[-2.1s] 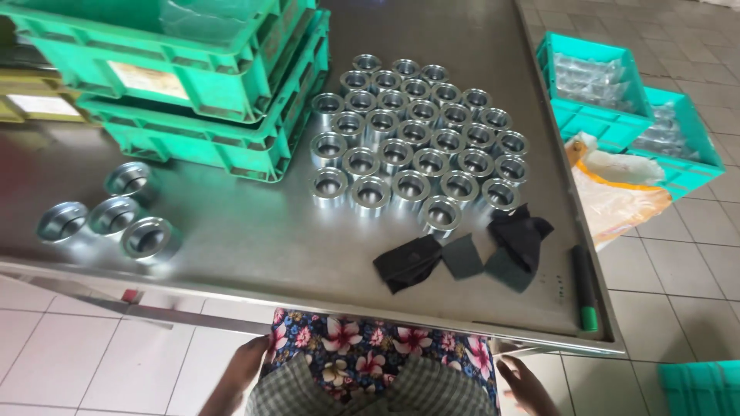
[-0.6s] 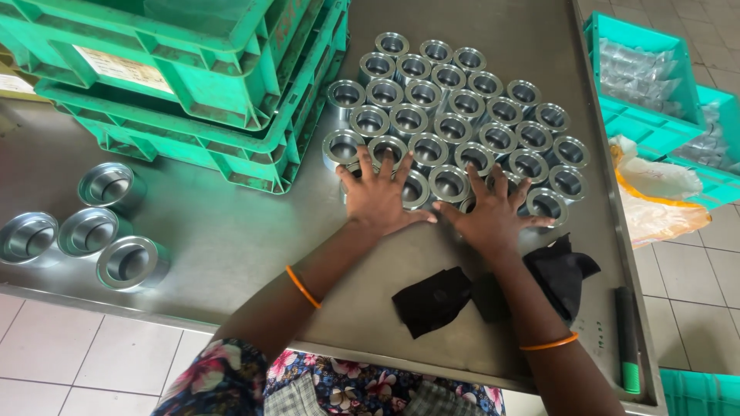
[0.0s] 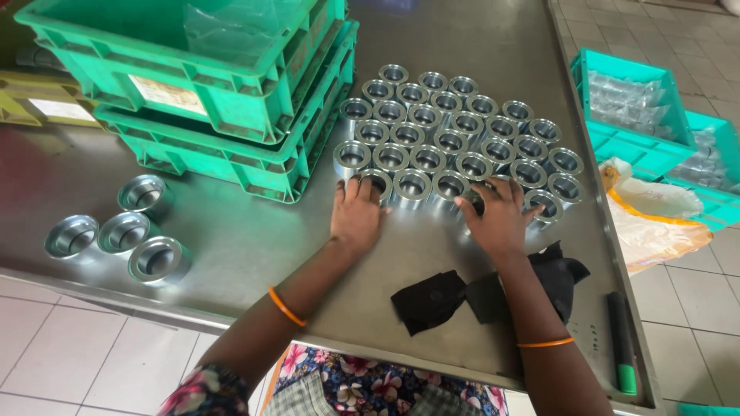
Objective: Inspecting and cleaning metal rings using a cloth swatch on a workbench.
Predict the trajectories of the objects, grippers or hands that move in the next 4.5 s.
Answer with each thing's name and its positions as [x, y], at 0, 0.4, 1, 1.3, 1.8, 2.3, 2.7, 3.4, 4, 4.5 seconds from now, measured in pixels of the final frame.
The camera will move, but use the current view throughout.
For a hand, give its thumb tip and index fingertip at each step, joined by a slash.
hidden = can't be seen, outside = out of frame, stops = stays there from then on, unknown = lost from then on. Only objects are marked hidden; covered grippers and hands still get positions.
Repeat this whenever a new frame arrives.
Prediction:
shiny metal ring: [372, 187] [392, 207] [425, 222] [422, 225] [428, 227] [414, 218] [394, 207] [392, 209] [383, 222] [354, 213]
left hand: [389, 212]/[373, 185] [399, 213]/[400, 209] [421, 235]/[422, 218] [420, 237]/[420, 218] [422, 239]/[421, 222] [405, 218]/[412, 217] [370, 187]/[391, 194] [362, 182]/[400, 184] [376, 183]/[400, 179] [372, 224]/[371, 189]
right hand: [455, 207]/[474, 191] [427, 212]/[425, 202] [431, 213]/[420, 186] [438, 209]/[420, 187] [421, 227]/[414, 211] [427, 213]/[415, 183] [412, 207]/[411, 183] [402, 228]/[414, 186] [371, 271]/[369, 219] [442, 217]/[459, 193]

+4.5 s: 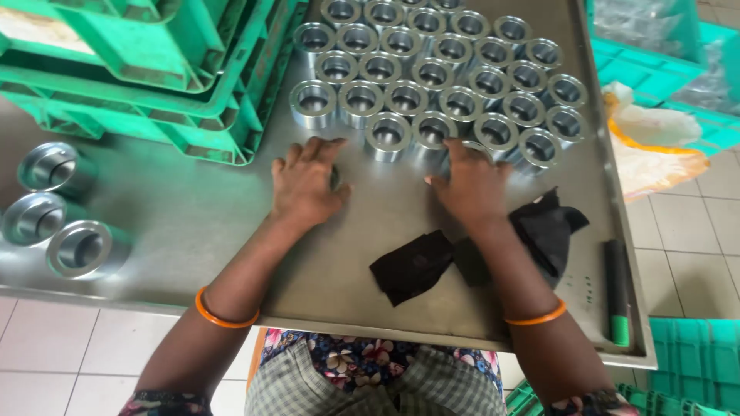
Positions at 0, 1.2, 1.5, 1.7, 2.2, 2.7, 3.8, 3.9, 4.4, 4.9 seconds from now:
shiny metal ring: [320, 177] [307, 183] stops
shiny metal ring: [472, 157] [411, 189] [413, 183] [416, 185] [413, 182] [411, 186] [404, 176] [405, 180] [418, 232] [414, 237]
folded black cloth swatch: [412, 267] [412, 267] [412, 267] [412, 267] [412, 267] [412, 267] [393, 248] [358, 228] stops
small dark green scouring pad: [472, 261] [472, 261] [472, 261] [472, 261] [472, 261] [472, 261] [472, 261] [472, 261] [454, 251] [443, 220]
left hand: [345, 188]/[341, 143] [411, 227]/[413, 197] [411, 225]/[409, 197] [412, 226]/[407, 191] [407, 226]/[408, 187] [409, 232]/[410, 193] [409, 218]/[408, 180] [411, 223]/[412, 191] [425, 267]/[422, 246] [422, 269]/[427, 236]
right hand: [432, 175]/[452, 143] [412, 189]/[399, 155] [405, 193]/[396, 157] [408, 185]/[408, 147] [404, 190]/[395, 165] [408, 182]/[406, 147] [411, 222]/[404, 219] [428, 200]/[418, 191] [470, 235]/[469, 225] [457, 167]/[455, 155]

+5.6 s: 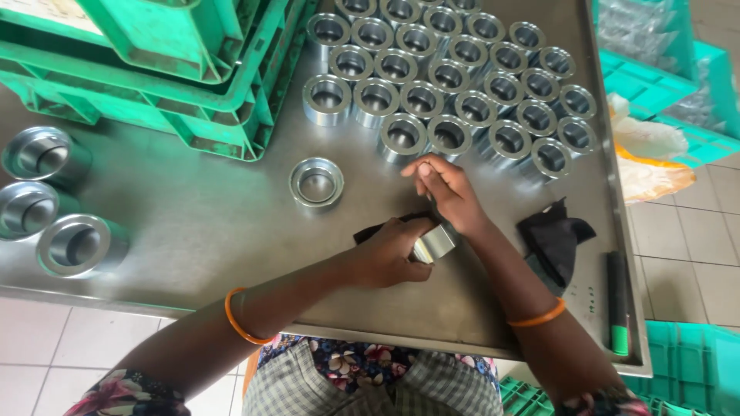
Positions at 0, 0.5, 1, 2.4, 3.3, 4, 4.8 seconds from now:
shiny metal ring: [435, 244] [431, 243] [428, 239] [419, 235] [419, 237] [407, 244] [410, 216]
left hand: [433, 268]/[441, 237] [428, 270]/[440, 237] [436, 264]/[434, 250] [417, 260]/[425, 246] [413, 262]/[428, 243] [409, 261]/[424, 241] [407, 267]/[424, 248]
right hand: [415, 173]/[401, 178] [422, 169]/[406, 179] [429, 169]/[411, 178] [408, 163]/[383, 164] [410, 170]/[387, 160] [371, 200]/[352, 186] [359, 217]/[351, 188]

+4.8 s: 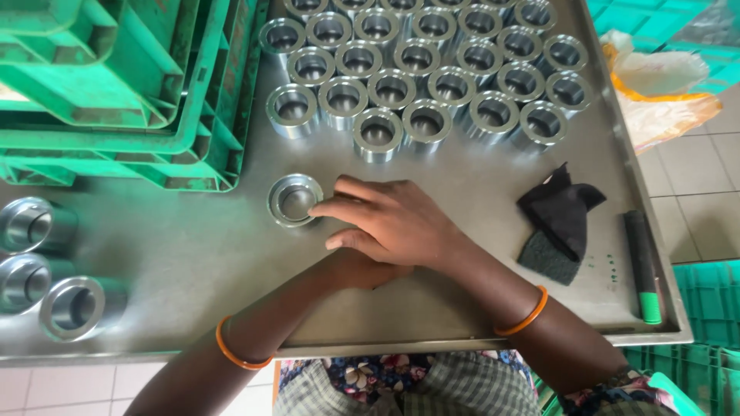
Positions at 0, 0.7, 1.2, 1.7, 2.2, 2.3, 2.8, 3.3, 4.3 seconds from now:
shiny metal ring: [394, 215] [382, 183] [393, 192] [395, 191] [402, 187] [400, 190] [343, 182] [340, 193] [323, 188]
shiny metal ring: [427, 124] [427, 124] [427, 124] [427, 124] [427, 124] [427, 124] [427, 124] [427, 124] [423, 152]
left hand: [406, 264]/[420, 242] [385, 220]/[395, 195] [397, 235]/[396, 200] [396, 232]/[397, 207] [400, 227]/[397, 201] [401, 229]/[398, 202] [314, 155]/[340, 171] [293, 149]/[356, 145] [359, 190]/[339, 141]
right hand: [339, 227]/[329, 199] [402, 181]/[386, 173] [398, 185]/[381, 155] [397, 188]/[379, 158] [399, 190]/[380, 167] [396, 193]/[380, 172] [373, 189]/[361, 155] [371, 232]/[358, 211] [417, 168]/[401, 132]

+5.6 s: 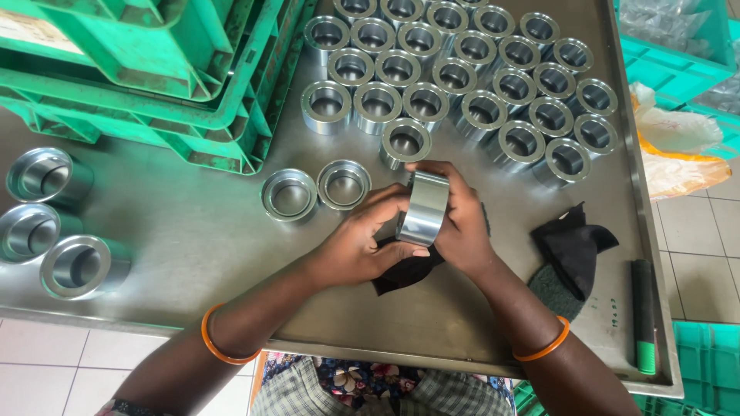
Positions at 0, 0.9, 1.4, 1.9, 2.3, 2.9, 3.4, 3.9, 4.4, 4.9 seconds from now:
shiny metal ring: [423, 209] outside outside hidden hidden hidden hidden hidden hidden hidden
shiny metal ring: [406, 142] [406, 142] [405, 166] [425, 213] [427, 200] [428, 198] [423, 201] [406, 188] [381, 176] [375, 205]
left hand: [424, 256]/[424, 211] outside [7, 169]/[1, 170] [417, 198]/[422, 202] [425, 239]/[427, 212] [427, 238]/[428, 209] [423, 238]/[425, 214] [383, 182]/[398, 178] [336, 142]/[380, 133] [359, 159]/[372, 121]
right hand: [406, 207]/[410, 170] [402, 208]/[393, 160] [402, 196]/[405, 175] [419, 201]/[419, 171] [416, 212]/[403, 184] [419, 197]/[415, 166] [433, 199]/[414, 166] [417, 193]/[413, 151] [396, 211]/[396, 163] [380, 230]/[378, 191]

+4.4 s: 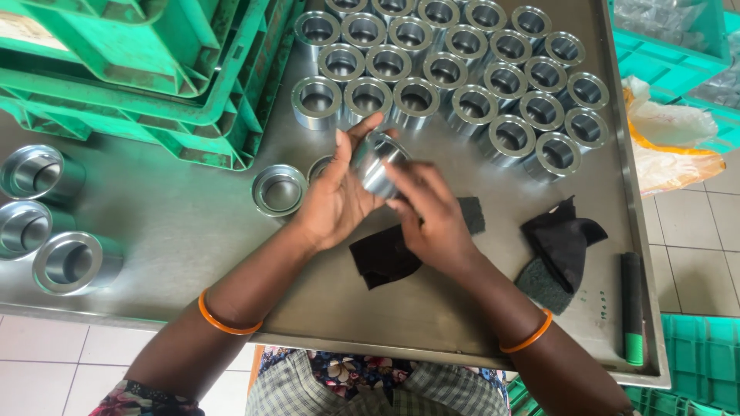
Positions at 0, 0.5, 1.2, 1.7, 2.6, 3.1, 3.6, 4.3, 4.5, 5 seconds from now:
shiny metal ring: [379, 164] [373, 193] [384, 180] [366, 193] stops
shiny metal ring: [511, 138] [511, 138] [511, 160] [445, 187] [459, 186] [455, 182] [442, 185] [439, 202] [453, 229] [468, 247]
folded black cloth swatch: [387, 257] [387, 257] [387, 257] [387, 257] [387, 257] [387, 257] [404, 270] [444, 291] stops
small dark green scouring pad: [467, 215] [467, 215] [467, 215] [467, 215] [467, 215] [467, 215] [467, 215] [500, 205] [490, 184] [487, 218]
left hand: [335, 131]/[378, 123] [358, 148]/[371, 111] [405, 188]/[402, 175] [424, 185]/[427, 180] [449, 225]/[453, 196] [451, 225]/[450, 181] [441, 225]/[437, 189] [440, 243]/[442, 212] [453, 263]/[458, 235] [479, 266]/[477, 248]
right hand: [394, 200]/[394, 152] [378, 220]/[376, 180] [482, 175]/[477, 138] [459, 187]/[433, 152] [452, 180]/[447, 145] [440, 193]/[432, 153] [442, 202]/[428, 213] [433, 240]/[430, 189] [461, 201]/[464, 180] [477, 167]/[463, 168]

